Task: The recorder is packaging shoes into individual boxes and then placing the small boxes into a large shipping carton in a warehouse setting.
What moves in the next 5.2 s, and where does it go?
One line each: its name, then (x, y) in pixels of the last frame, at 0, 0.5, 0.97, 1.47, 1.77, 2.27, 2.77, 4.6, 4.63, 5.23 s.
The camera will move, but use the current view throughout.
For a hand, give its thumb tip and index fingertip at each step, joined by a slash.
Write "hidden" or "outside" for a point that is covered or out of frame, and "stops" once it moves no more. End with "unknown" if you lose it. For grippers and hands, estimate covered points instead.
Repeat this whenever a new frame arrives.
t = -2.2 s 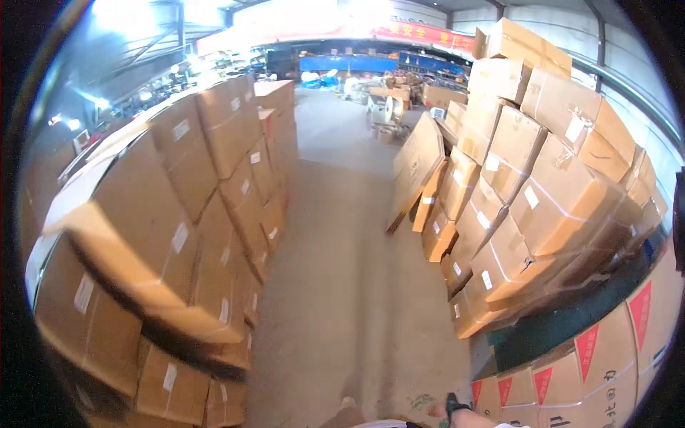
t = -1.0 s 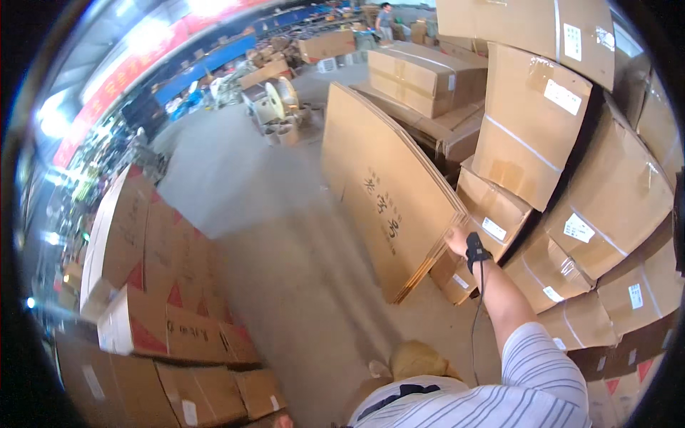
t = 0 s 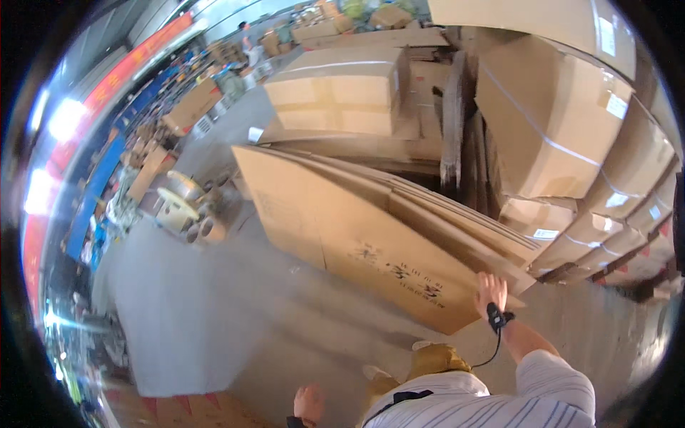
large brown cardboard shipping carton: (364, 241) (296, 259) (156, 280) (110, 276) (105, 257) (80, 285) (80, 321) hidden hidden hidden
left hand: (325, 397)/(318, 387) (377, 297)/(387, 282) (269, 271)/(264, 267) (124, 254)/(119, 254) (108, 271)/(107, 276) (108, 309)/(108, 308) (110, 344)/(111, 341) (105, 401)/(103, 399) (106, 401)/(104, 400) (107, 417)/(107, 417)
right hand: (476, 292)/(481, 272) (455, 348)/(457, 342) (375, 307)/(375, 303) (161, 251)/(151, 246) (163, 201)/(165, 191) (110, 244)/(110, 238) (91, 269)/(91, 265) (104, 399)/(103, 397) stops

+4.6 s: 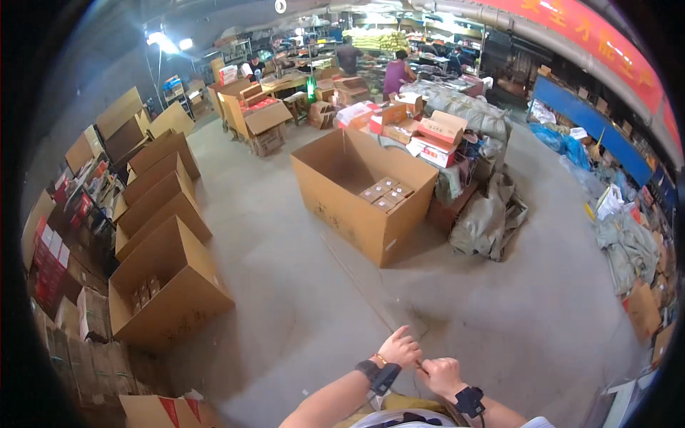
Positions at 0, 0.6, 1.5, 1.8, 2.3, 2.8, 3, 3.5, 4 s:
large brown cardboard shipping carton: (385, 321) (331, 240) (329, 167) (333, 165) (339, 187) (340, 185) (339, 191) (340, 183) (332, 171)
orange and blue tape dispenser: hidden hidden (383, 220) (383, 220) (383, 220) (384, 244) (385, 227) (384, 157) (375, 177)
left hand: (410, 356)/(415, 351) (334, 227)/(334, 227) (294, 158)/(294, 155) (302, 157)/(301, 154) (296, 162)/(293, 163) (305, 154)/(303, 151) (300, 158)/(297, 155) (299, 158)/(297, 161) (314, 164)/(291, 161)
right hand: (420, 370)/(429, 372) (420, 332)/(427, 333) (358, 183)/(361, 183) (350, 183)/(357, 184) (382, 224)/(383, 225) (373, 246)/(376, 248) (378, 229)/(378, 230) (395, 152)/(389, 149) (365, 182)/(372, 183)

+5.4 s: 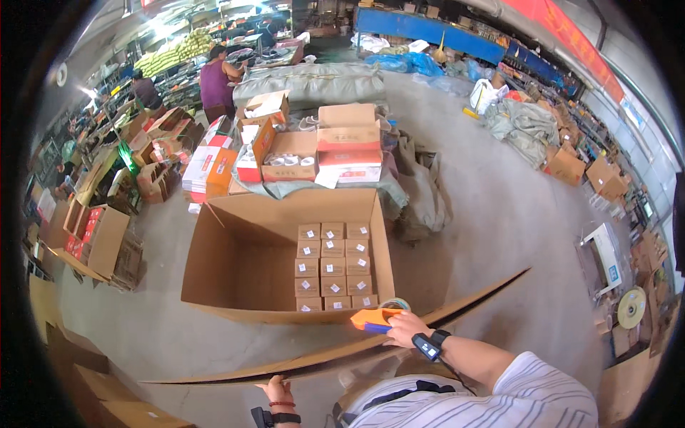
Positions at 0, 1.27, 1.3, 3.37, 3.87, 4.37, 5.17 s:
large brown cardboard shipping carton: (348, 353) (523, 297) (521, 299) (480, 352) (482, 350) (489, 353) (495, 335)
orange and blue tape dispenser: (379, 319) (485, 293) (483, 295) (558, 327) (547, 333) (543, 337) (512, 362)
left hand: (279, 376)/(254, 374) (417, 357)/(412, 357) (415, 361)/(412, 361) (545, 391)/(543, 386) (478, 414)/(459, 402) outside (468, 325)/(475, 301)
right hand: (389, 345)/(395, 338) (491, 318)/(496, 307) (490, 320)/(495, 309) (552, 349)/(555, 331) (536, 350)/(539, 336) (540, 347)/(535, 342) (517, 365)/(515, 357)

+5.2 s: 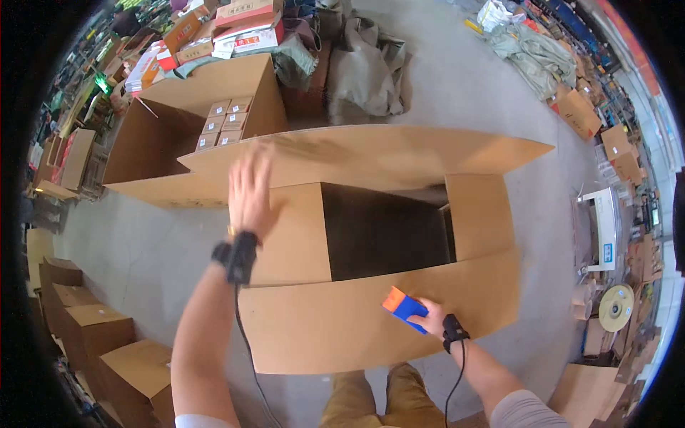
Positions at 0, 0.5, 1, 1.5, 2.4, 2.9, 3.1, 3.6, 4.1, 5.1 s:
large brown cardboard shipping carton: (380, 251) (371, 273) (346, 267) (346, 267) (342, 264) (348, 267) (368, 269) (408, 262) (409, 263) (308, 327)
orange and blue tape dispenser: (407, 308) (400, 323) (357, 284) (352, 285) (304, 286) (385, 286) (445, 267) (477, 270) (512, 249) (521, 207)
left hand: (286, 205)/(275, 158) (307, 307)/(293, 280) (327, 283)/(332, 282) (305, 285)/(314, 283) (250, 285)/(254, 288) (260, 280)/(246, 274) (259, 280)/(242, 269) (389, 265)/(358, 253) (405, 270)/(368, 247) (220, 380)/(231, 385)
right hand: (411, 317)/(415, 302) (406, 331)/(408, 318) (361, 294)/(367, 284) (355, 292)/(363, 278) (302, 293)/(323, 283) (391, 296)/(396, 280) (444, 275)/(456, 262) (490, 277)/(489, 264) (518, 247)/(527, 243) (520, 206)/(519, 197)

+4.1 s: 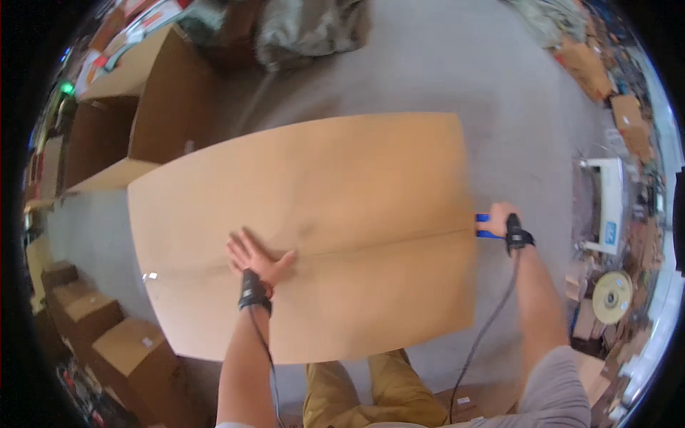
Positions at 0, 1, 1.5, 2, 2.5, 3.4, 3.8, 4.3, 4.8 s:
large brown cardboard shipping carton: (310, 241) (228, 291) outside hidden outside (151, 389) (118, 338) stops
orange and blue tape dispenser: (485, 225) (497, 166) (205, 205) (254, 369) (160, 277) (85, 196) (62, 197) (55, 207) (58, 164)
left hand: (304, 250)/(253, 223) (152, 354)/(164, 357) outside unknown
right hand: (493, 225)/(509, 220) (488, 168)/(492, 152) (182, 212)/(187, 208) (243, 380)/(259, 375) (164, 300)/(170, 294) (84, 211)/(83, 202) (61, 206)/(61, 204) (53, 210)/(53, 208) (55, 174)/(55, 174)

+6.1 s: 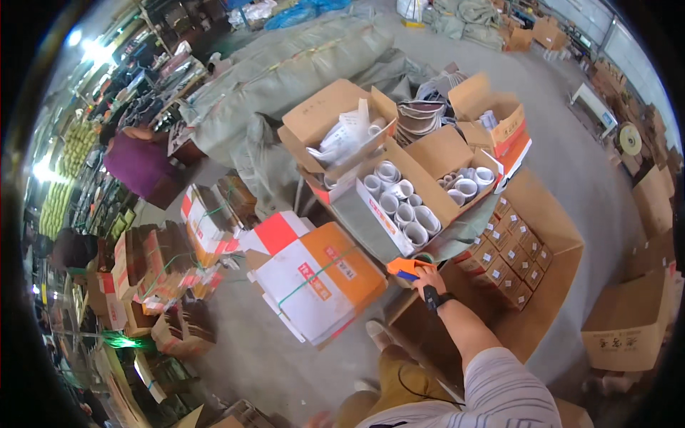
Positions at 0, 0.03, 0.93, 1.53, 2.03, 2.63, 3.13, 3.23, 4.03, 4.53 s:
curled white label sheet: (426, 219) (426, 219) (426, 219) (426, 219) (426, 219) (419, 208) (418, 209) (418, 210) (396, 225) (323, 307)
left hand: (325, 419)/(322, 410) (323, 416)/(320, 408) (330, 378)/(326, 365) (333, 380)/(328, 368) (333, 381)/(329, 369) (334, 381)/(330, 370) (341, 384)/(336, 373) (342, 383)/(336, 372) (338, 345)/(334, 331) (301, 312)/(298, 312)
right hand: (416, 287)/(412, 286) (416, 287)/(412, 286) (408, 221)/(408, 222) (409, 235)/(416, 239) (426, 226)/(430, 228) (418, 211)/(417, 209) (423, 212)/(422, 208) (423, 213)/(420, 206) (410, 224)/(416, 212) (358, 283)/(356, 270)

